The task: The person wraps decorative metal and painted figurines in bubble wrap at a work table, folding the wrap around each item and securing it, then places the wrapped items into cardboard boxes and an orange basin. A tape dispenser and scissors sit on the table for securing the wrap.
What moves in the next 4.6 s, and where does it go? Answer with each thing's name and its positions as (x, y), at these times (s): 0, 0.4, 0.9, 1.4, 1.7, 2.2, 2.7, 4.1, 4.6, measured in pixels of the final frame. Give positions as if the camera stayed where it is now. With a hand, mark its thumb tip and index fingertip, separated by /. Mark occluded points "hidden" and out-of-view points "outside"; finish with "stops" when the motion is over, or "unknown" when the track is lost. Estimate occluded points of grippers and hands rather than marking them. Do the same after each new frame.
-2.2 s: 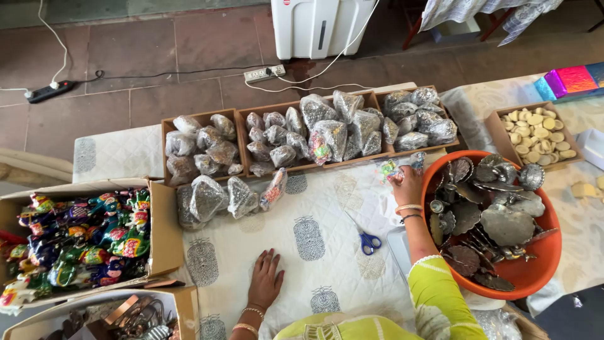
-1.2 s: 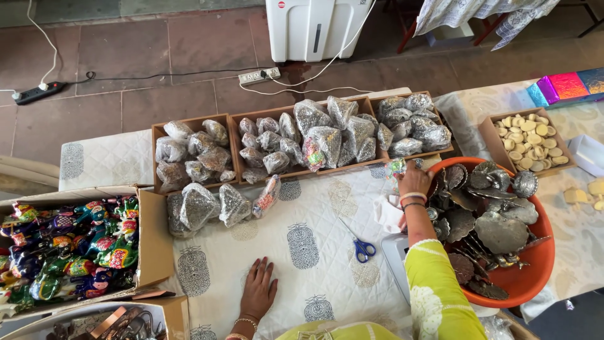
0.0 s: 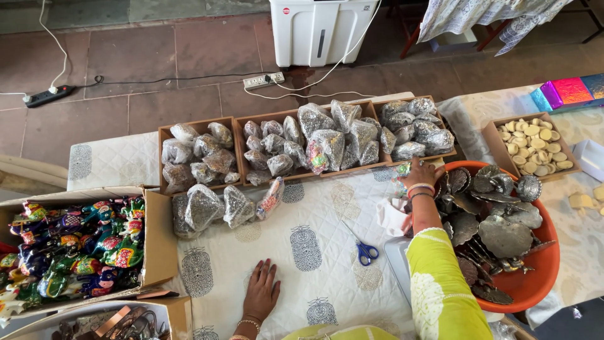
blue-handled scissors: (361, 246) (361, 246) (361, 246) (361, 246) (361, 246) (364, 248) (376, 256) stops
left hand: (279, 282)/(273, 264) (278, 282)/(273, 264) (278, 283)/(273, 265) (277, 283)/(272, 265) (277, 283)/(272, 265) (275, 284)/(270, 267) (272, 324)/(268, 299) unknown
right hand: (397, 180)/(415, 158) (395, 187)/(413, 161) (402, 188)/(413, 171) (395, 180)/(414, 163) (404, 162)/(418, 157) (355, 258)/(348, 242) (321, 276)/(325, 253) outside/(376, 334) outside

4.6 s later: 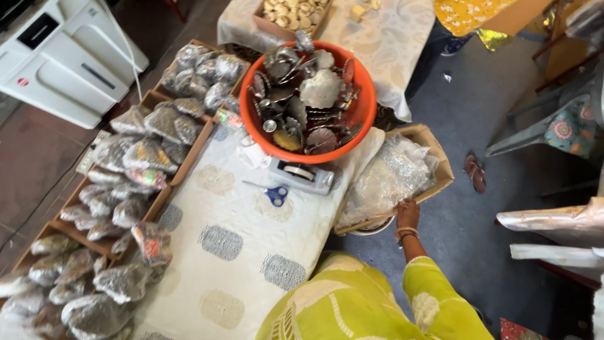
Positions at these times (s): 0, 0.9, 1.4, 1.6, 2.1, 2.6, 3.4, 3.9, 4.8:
clear bubble wrap sheet: hidden hidden hidden (349, 207) (356, 210) (359, 204) (356, 207) (353, 211) (330, 214)
right hand: (398, 201)/(405, 198) (351, 224)/(348, 216) (338, 228)/(334, 212) (337, 228)/(332, 216) (370, 208)/(365, 199) (368, 198)/(367, 189) (355, 219)/(361, 197) (368, 214)/(369, 194) (346, 220)/(345, 211)

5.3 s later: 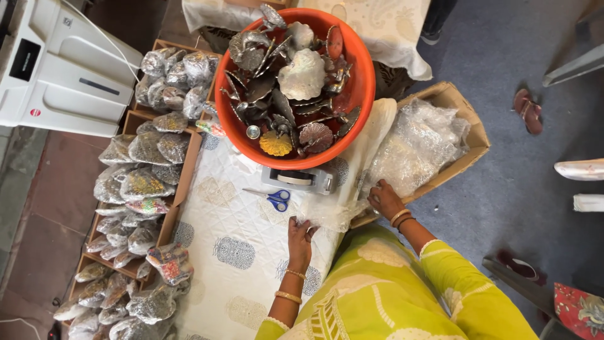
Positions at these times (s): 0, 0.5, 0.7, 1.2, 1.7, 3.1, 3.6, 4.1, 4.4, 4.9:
clear bubble wrap sheet: (327, 212) (301, 226) (280, 231) (254, 242) (251, 259) (231, 264) (242, 265) (239, 268) (238, 266) (233, 259)
left hand: (308, 222)/(301, 214) (272, 239)/(266, 234) (261, 249)/(254, 244) (234, 267)/(229, 260) (231, 273)/(225, 264) (221, 303)/(218, 302) (225, 280)/(218, 272) (213, 293)/(208, 294) (213, 300)/(207, 300) (244, 289)/(224, 278)
right hand: (368, 199)/(370, 196) (356, 211)/(347, 207) (346, 202)/(346, 196) (358, 215)/(354, 200) (281, 265)/(262, 243) (232, 235)/(231, 229) (238, 236)/(237, 231) (233, 223)/(240, 222) (237, 215)/(242, 212) (248, 226)/(248, 212)

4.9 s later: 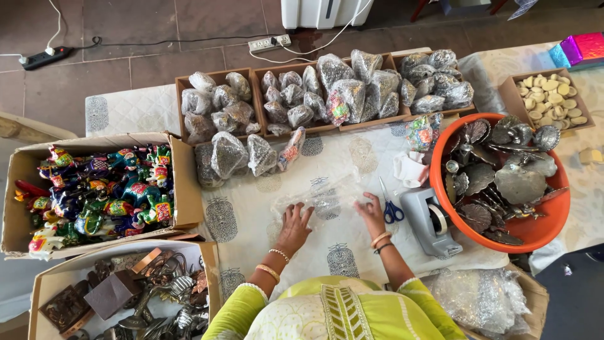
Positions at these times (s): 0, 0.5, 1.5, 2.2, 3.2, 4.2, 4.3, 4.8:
clear bubble wrap sheet: (324, 203) (335, 217) (327, 209) (333, 211) (334, 209) (318, 215) stops
left hand: (309, 229)/(312, 207) (309, 252)/(314, 229) (294, 187)/(292, 188) (301, 202)/(304, 194) (311, 243)/(321, 208) (298, 203)/(298, 199) (294, 202)/(296, 195) (287, 196)/(285, 195)
right hand: (358, 201)/(365, 193) (375, 221)/(373, 210) (325, 221)/(336, 195) (325, 221)/(336, 194) (353, 175)/(352, 175) (323, 219)/(322, 196) (319, 216)/(319, 197) (314, 224)/(316, 188)

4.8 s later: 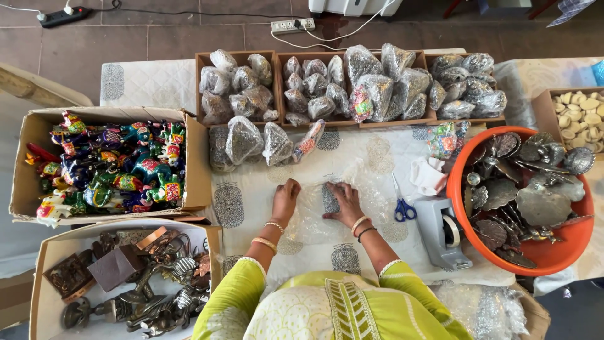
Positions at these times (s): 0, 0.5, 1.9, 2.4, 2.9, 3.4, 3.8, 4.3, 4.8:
clear bubble wrap sheet: (328, 212) (329, 209) (338, 213) (342, 217) (339, 207) (337, 207) (335, 209) (339, 212) (337, 206)
left hand: (298, 188)/(296, 187) (290, 187)/(288, 186) (317, 197)/(313, 184) (327, 214)/(327, 200) (311, 213)/(307, 208) (310, 219)/(302, 205) (341, 223)/(344, 202) (330, 220)/(341, 199) (332, 225)/(358, 212)
right hand: (322, 221)/(328, 183) (322, 220)/(328, 184) (363, 200)/(362, 194) (364, 216)/(374, 201) (374, 205)/(380, 199) (374, 198)/(377, 196) (363, 219)/(380, 194) (370, 212)/(378, 201) (365, 186)/(366, 181)

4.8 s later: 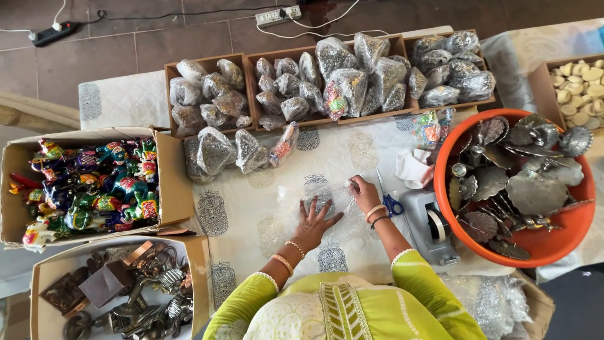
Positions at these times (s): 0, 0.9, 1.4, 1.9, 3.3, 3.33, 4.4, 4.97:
clear bubble wrap sheet: (322, 208) (323, 204) (323, 204) (323, 204) (311, 215) (311, 215) (325, 213) (327, 206)
left hand: (317, 228)/(342, 213) (318, 230)/(345, 215) (318, 230)/(345, 215) (318, 231)/(345, 216) (317, 237)/(317, 218) (317, 238)/(318, 218) (315, 224)/(309, 188) (309, 216)/(294, 189)
right hand: (349, 185)/(350, 180) (353, 183)/(353, 178) (356, 181)/(357, 180) (353, 184)/(358, 184) (313, 199)/(312, 191) (310, 202)/(308, 191) (336, 229)/(348, 197) (351, 213)/(359, 198)

